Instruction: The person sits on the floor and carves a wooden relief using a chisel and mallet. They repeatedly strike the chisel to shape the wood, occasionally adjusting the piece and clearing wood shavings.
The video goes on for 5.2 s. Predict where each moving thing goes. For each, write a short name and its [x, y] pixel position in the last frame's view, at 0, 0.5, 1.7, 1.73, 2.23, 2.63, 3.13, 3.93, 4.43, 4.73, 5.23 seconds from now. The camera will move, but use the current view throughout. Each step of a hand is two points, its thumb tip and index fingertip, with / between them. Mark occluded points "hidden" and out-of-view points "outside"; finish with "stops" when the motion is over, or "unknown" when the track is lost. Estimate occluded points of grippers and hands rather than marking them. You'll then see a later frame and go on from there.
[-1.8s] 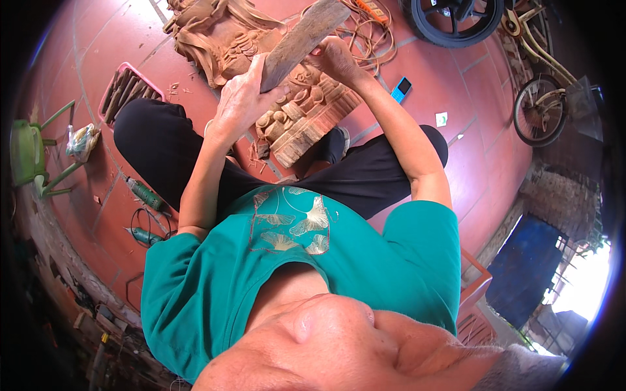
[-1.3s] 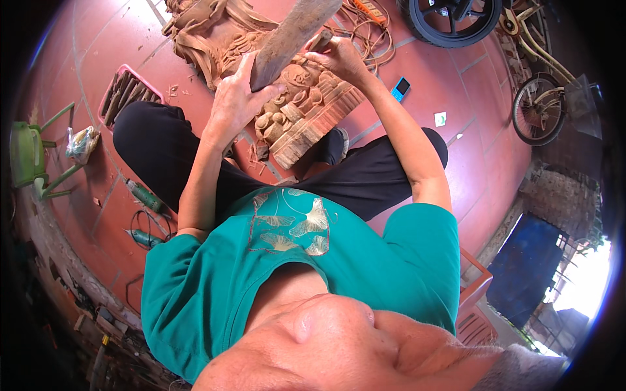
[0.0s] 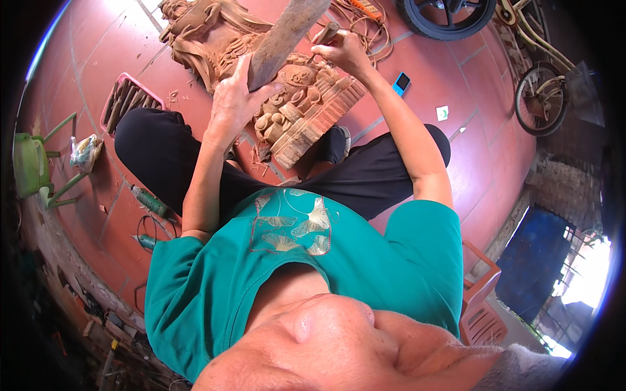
long wooden mallet: [266, 65] [267, 63] [241, 63] [242, 63] [257, 62] [273, 63] [279, 66] [276, 66] [289, 70] [288, 68] [277, 67]
carving chisel: [322, 40] [318, 43] [328, 41] [327, 42] [322, 42] [318, 43] [315, 49] [328, 46] [331, 51] [328, 51] [335, 46]
left hand: [280, 85]/[252, 55] [284, 84]/[259, 51] [262, 73]/[248, 58] [263, 73]/[249, 59] [277, 78]/[260, 58] [292, 82]/[271, 51] [296, 84]/[273, 53] [290, 85]/[265, 55] [303, 89]/[282, 57] [309, 89]/[284, 53] [291, 87]/[264, 57]
right hand: [312, 49]/[313, 44] [309, 53]/[309, 48] [320, 45]/[324, 41] [320, 46]/[323, 42] [311, 50]/[315, 46] [307, 54]/[313, 47] [303, 55]/[306, 48] [318, 54]/[320, 49] [314, 57]/[316, 48] [310, 56]/[314, 49] [329, 49]/[329, 46]

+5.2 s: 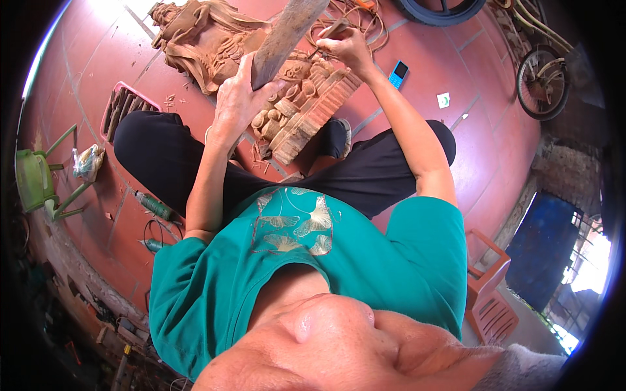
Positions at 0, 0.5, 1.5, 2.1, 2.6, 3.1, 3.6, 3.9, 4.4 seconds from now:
long wooden mallet: [267, 64] [268, 62] [235, 59] [214, 64] [225, 62] [228, 61] [249, 63] [243, 64] [242, 50]
carving chisel: [326, 37] [326, 38] [323, 39] [290, 32] [288, 34] [286, 36] stops
left hand: [282, 82]/[253, 54] [288, 80]/[261, 54] [256, 64]/[243, 53] [234, 67]/[222, 59] [246, 71]/[231, 57] [249, 72]/[233, 56] [267, 81]/[240, 55] [255, 85]/[229, 58] [256, 68]/[238, 40]
right hand: [320, 42]/[320, 38] [318, 45]/[317, 40] [316, 43]/[316, 40] [280, 41]/[281, 36] [278, 46]/[279, 39] [279, 47]/[278, 42] [277, 49]/[277, 41] stops

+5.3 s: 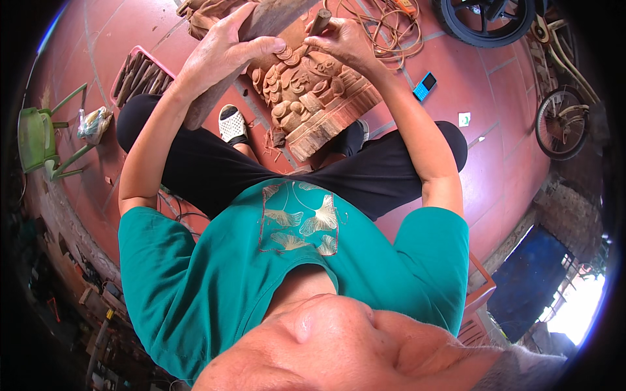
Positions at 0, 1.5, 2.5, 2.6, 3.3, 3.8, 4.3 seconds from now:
carving chisel: [316, 28] [313, 30] [332, 27] [331, 28] [326, 28] [323, 27] [316, 28]
right hand: [306, 41]/[306, 32] [304, 42]/[306, 34] [320, 29]/[330, 26] [319, 30]/[326, 27] [315, 32]/[321, 33] [309, 37]/[319, 30] [299, 42]/[315, 35]

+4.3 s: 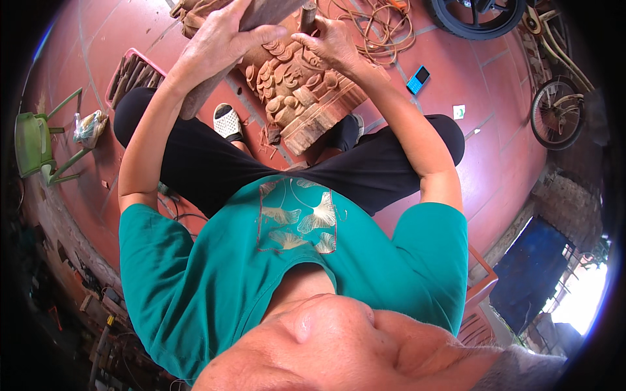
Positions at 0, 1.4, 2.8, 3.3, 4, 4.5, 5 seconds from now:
long wooden mallet: [257, 17] [243, 0] [254, 13] stops
carving chisel: [307, 23] [302, 23] [326, 29] [317, 31] [319, 30] [327, 34] [327, 32]
left hand: [275, 35]/outside [260, 23]/outside [261, 30]/[249, 6] [265, 29]/outside [259, 35]/[242, 14] [262, 25]/outside [262, 28]/[247, 1]
right hand: [291, 37]/[306, 30] [288, 39]/[304, 32] [309, 39]/[313, 34] [303, 40]/[307, 37] [308, 39]/[309, 37] stops

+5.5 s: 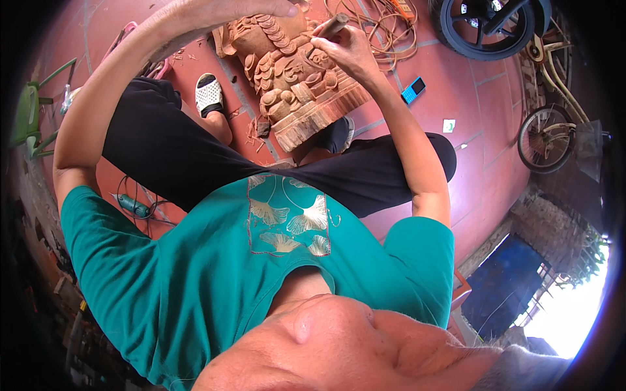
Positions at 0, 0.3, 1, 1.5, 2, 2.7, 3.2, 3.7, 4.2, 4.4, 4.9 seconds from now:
long wooden mallet: [181, 41] [276, 7] [277, 10] [287, 4] [285, 5] [284, 7] [285, 6] [278, 14] [194, 43] [287, 13] [288, 6]
left hand: [291, 9]/outside [279, 23]/outside [278, 32]/[272, 5] [293, 17]/outside [296, 22]/outside [294, 28]/outside [304, 26]/outside [274, 40]/[269, 7] [294, 15]/outside [283, 33]/outside [291, 24]/outside

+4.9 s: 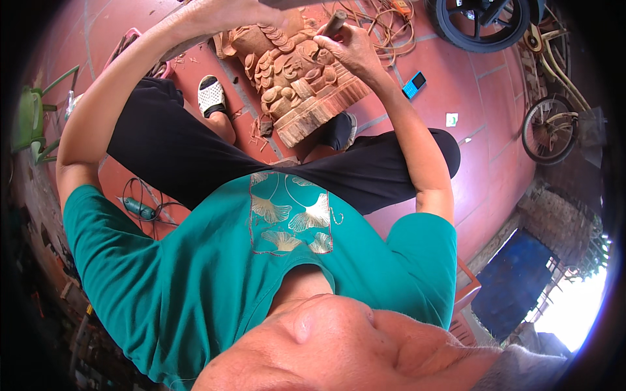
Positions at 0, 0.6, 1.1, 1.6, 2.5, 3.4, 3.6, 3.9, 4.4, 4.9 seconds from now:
long wooden mallet: [279, 3] [274, 10] [280, 12] [285, 4] [291, 4] [285, 17] [289, 16] [192, 45] [290, 17] [297, 7]
carving chisel: [330, 29] [326, 30] [327, 33] [332, 33] [335, 34] [330, 39] [333, 38] [336, 38] [333, 38] [348, 35]
left hand: [283, 20]/outside [271, 33]/[263, 2] [283, 31]/outside [295, 18]/outside [300, 25]/outside [287, 40]/outside [291, 42]/[283, 5] [307, 16]/outside [291, 42]/[289, 2] [299, 25]/outside
right hand: [314, 40]/[319, 35] [309, 41]/[314, 36] [311, 41]/[314, 36] [318, 43]/[319, 39] [321, 43]/[321, 40] [316, 45]/[316, 41] [318, 45]/[319, 41] [321, 47]/[321, 42] [319, 46]/[320, 43] [333, 40]/[332, 37]

